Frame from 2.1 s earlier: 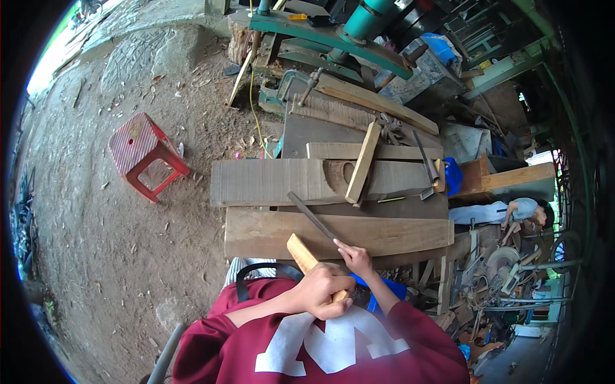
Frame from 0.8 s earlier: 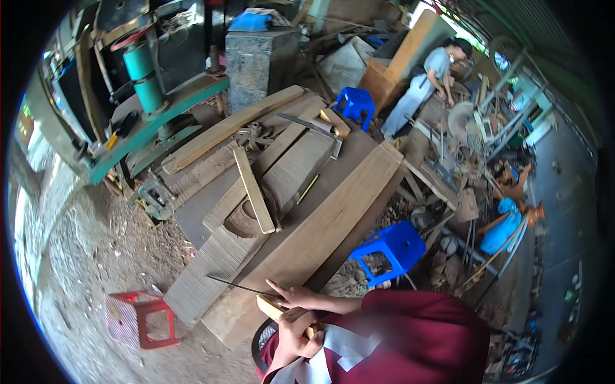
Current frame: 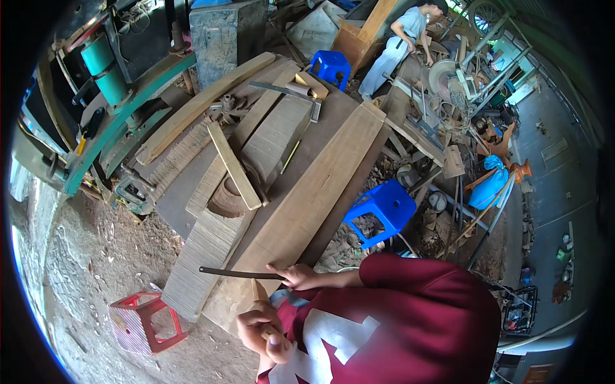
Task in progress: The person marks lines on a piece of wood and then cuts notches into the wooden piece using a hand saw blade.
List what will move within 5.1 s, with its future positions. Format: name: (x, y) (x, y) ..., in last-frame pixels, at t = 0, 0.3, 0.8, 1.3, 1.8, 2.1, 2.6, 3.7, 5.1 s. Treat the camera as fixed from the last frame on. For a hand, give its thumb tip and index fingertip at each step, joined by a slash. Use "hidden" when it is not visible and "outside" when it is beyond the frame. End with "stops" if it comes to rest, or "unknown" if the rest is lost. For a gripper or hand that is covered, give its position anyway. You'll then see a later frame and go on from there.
light wooden strip: (263, 307) (266, 304) (273, 298) (218, 302) (225, 322) (255, 313) (243, 322) (236, 337) (245, 317)
metal saw blade: (242, 275) (243, 274) (241, 270) (239, 279) (271, 256) (245, 293) (234, 293) (258, 261) (236, 268)
left hand: (269, 332)/(264, 315) (289, 334)/(287, 320) (309, 319)/(301, 309) (210, 322)/(238, 323) (220, 323)/(236, 323) (258, 314)/(262, 309) (251, 345)/(260, 333) (270, 372)/(271, 355) (229, 363)/(232, 360)
right hand: (282, 282)/(267, 263) (285, 284)/(269, 262) (280, 282)/(266, 257) (277, 283)/(265, 268) (280, 272)/(269, 258) (283, 297)/(278, 293) (279, 285)/(282, 283) (284, 285)/(286, 285) (275, 274)/(283, 278)

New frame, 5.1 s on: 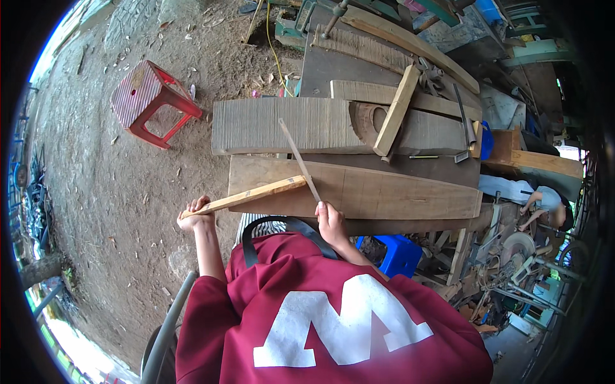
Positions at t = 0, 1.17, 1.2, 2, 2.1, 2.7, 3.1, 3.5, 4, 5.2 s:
light wooden strip: (244, 197) (249, 197) (249, 198) (259, 202) (261, 205) (261, 207) (260, 207) (262, 209) (263, 211) (273, 209)
metal saw blade: (300, 161) (304, 160) (304, 161) (309, 170) (311, 169) (313, 170) (317, 174) (321, 182) (322, 186) (337, 188)
left hand: (180, 211)/(187, 212) (185, 214)/(191, 212) (185, 214)/(191, 212) (203, 216)/(211, 219) (207, 218)/(216, 227) (207, 224)/(214, 229) (205, 224)/(211, 228) (208, 229)/(212, 230) (208, 233)/(211, 228) (224, 232)/(220, 221)
right hand: (321, 204)/(319, 213) (321, 202)/(322, 209) (321, 202)/(323, 209) (324, 209)/(327, 218) (325, 208)/(327, 218) (328, 209)/(328, 221) (331, 214)/(331, 224) (337, 220)/(338, 230) (340, 225)/(342, 234) (348, 229)/(345, 233)

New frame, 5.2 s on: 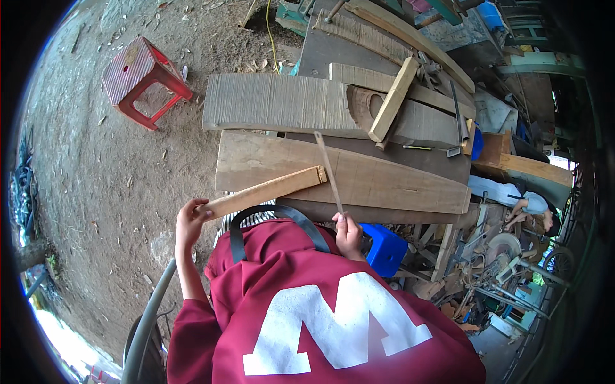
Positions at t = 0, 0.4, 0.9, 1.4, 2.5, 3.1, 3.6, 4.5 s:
metal saw blade: (330, 173) (321, 165) (319, 166) (320, 162) (318, 160) (311, 159) (301, 157) (314, 149)
left hand: (209, 214)/(207, 202) (208, 214)/(207, 202) (209, 214)/(207, 203) (211, 214)/(208, 204) (215, 213)/(208, 201) (282, 205)/(271, 176) (294, 181)/(278, 152) (299, 184)/(296, 163)
right hand: (339, 215)/(335, 220) (329, 205)/(328, 215) (331, 204)/(326, 214) (332, 202)/(327, 212) (331, 198)/(327, 210) (327, 196)/(321, 209) (318, 188)/(312, 206) (328, 187)/(320, 203)

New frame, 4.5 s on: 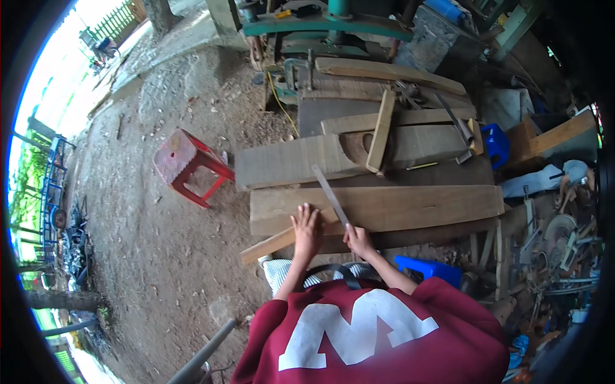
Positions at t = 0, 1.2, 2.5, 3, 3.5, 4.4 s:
light wooden strip: (287, 237) (287, 233) (298, 218) (301, 229) stops
metal saw blade: (331, 196) (331, 196) (338, 192) (354, 197) (349, 202) (351, 194)
left hand: (324, 227)/(317, 210) (321, 232)/(320, 215) (332, 210)/(325, 201) (331, 224)/(333, 218) (334, 225)/(331, 218) (333, 222)/(332, 213)
right hand: (349, 224)/(348, 241) (347, 222)/(342, 240) (350, 217)/(347, 229) (360, 237)/(359, 235) (356, 240)/(352, 240) (358, 232)/(354, 236)

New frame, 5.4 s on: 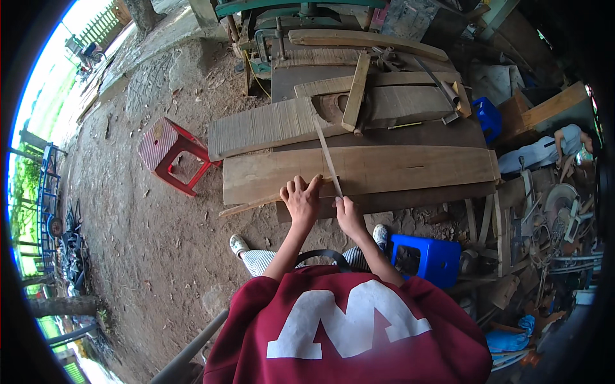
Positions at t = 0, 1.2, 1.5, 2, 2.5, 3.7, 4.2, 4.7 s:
metal saw blade: (328, 156) (327, 148) (327, 147) (325, 141) (315, 144) stops
left hand: (316, 187)/(316, 178) (317, 186)/(314, 179) (318, 186)/(315, 178) (317, 186)/(315, 179) (309, 186)/(306, 177) (306, 182)/(297, 176) (307, 181)/(296, 176) (307, 183)/(297, 181)
right hand: (337, 198)/(336, 205) (337, 192)/(341, 169) (337, 190)/(341, 167) (337, 191)/(338, 169) (327, 194)/(331, 169) (321, 192)/(327, 169) stops

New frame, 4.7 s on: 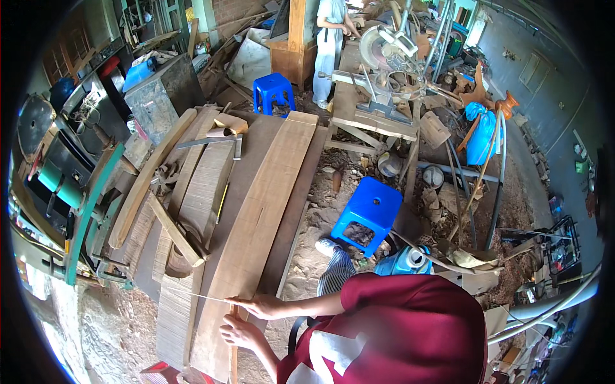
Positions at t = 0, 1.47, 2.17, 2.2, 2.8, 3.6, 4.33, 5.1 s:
metal saw blade: (202, 297) (203, 294) (222, 300) (225, 300) (248, 304) (231, 300) (209, 299) (229, 292)
left hand: (234, 315)/(230, 321) (235, 318)/(231, 322) (233, 316)/(232, 322) (233, 316)/(232, 322) (236, 317)/(234, 323) (239, 317)/(238, 321) (238, 320)/(237, 323) (249, 319)/(243, 317)
right hand: (246, 307)/(228, 297) (248, 306)/(228, 294) (271, 310)/(252, 298) (274, 311)/(255, 299) (301, 312)/(280, 300) (287, 306)/(260, 297) (256, 306)/(237, 299) (265, 301)/(252, 293)

